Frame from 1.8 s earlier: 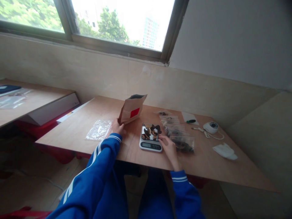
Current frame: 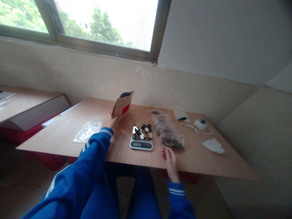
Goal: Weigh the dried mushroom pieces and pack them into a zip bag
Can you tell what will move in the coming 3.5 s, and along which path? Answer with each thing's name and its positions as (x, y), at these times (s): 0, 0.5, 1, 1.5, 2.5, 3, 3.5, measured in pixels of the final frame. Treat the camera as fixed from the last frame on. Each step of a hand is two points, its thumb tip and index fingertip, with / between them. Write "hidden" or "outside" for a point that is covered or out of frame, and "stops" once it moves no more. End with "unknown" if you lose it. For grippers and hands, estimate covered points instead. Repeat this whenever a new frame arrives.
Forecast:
clear zip bag: (87, 131) (87, 131) (99, 137) (132, 133) (129, 135) (129, 139) (128, 136)
dried mushroom pieces: (142, 131) (142, 131) (142, 131) (142, 131) (146, 129) (142, 127) (135, 133)
left hand: (118, 116)/(113, 112) (103, 131)/(102, 128) (106, 139)/(108, 135) (129, 144)/(131, 135) (126, 138)/(124, 142) (123, 136)/(124, 139) (127, 134)/(127, 136)
right hand: (166, 149)/(163, 148) (166, 149)/(162, 149) (166, 148)/(163, 148) (137, 143)/(134, 145) (145, 134)/(144, 131) (148, 126)/(147, 124) (129, 135)/(127, 132)

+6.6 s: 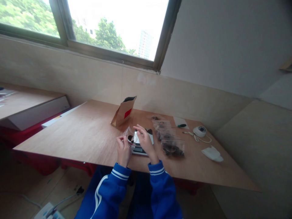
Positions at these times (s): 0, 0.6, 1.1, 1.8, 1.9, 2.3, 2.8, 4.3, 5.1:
clear zip bag: (129, 139) (127, 139) (126, 139) (126, 140) (126, 140) (132, 144) (142, 147) (143, 153) (140, 156)
dried mushroom pieces: (131, 140) (128, 143) (128, 142) (127, 140) (128, 142) (132, 147) (140, 152) (138, 154) (138, 159)
right hand: (139, 131)/(134, 127) (140, 132)/(142, 128) (148, 133)/(146, 128) (126, 135)/(126, 127) (128, 133)/(126, 127) (139, 133)/(138, 128) (156, 134)/(155, 138) (161, 151)/(158, 150) (158, 150)/(155, 149)

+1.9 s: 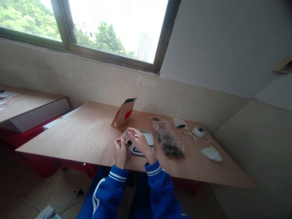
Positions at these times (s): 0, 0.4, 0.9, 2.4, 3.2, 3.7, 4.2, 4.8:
clear zip bag: (127, 141) (133, 144) (143, 147) (144, 153) (141, 156) (142, 159) stops
dried mushroom pieces: (129, 143) (134, 148) (141, 152) (139, 154) (139, 159) (139, 162) (141, 162) (142, 162)
left hand: (123, 138)/(123, 141) (126, 137)/(126, 140) (127, 141)/(133, 140) (131, 147)/(131, 146) (131, 147)/(131, 147) (131, 148)/(129, 149) (135, 151)/(134, 150) (136, 152)/(135, 153)
right hand: (129, 133)/(127, 128) (140, 134)/(138, 129) (156, 134)/(155, 139) (161, 151)/(159, 150) (158, 150)/(156, 149) (159, 151)/(157, 152) (155, 152)/(154, 150) (156, 154)/(154, 154)

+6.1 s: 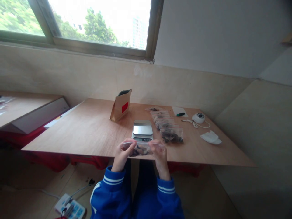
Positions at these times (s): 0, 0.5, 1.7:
right hand: (149, 143)/(148, 145) (148, 144)/(146, 142) (142, 145)/(141, 145)

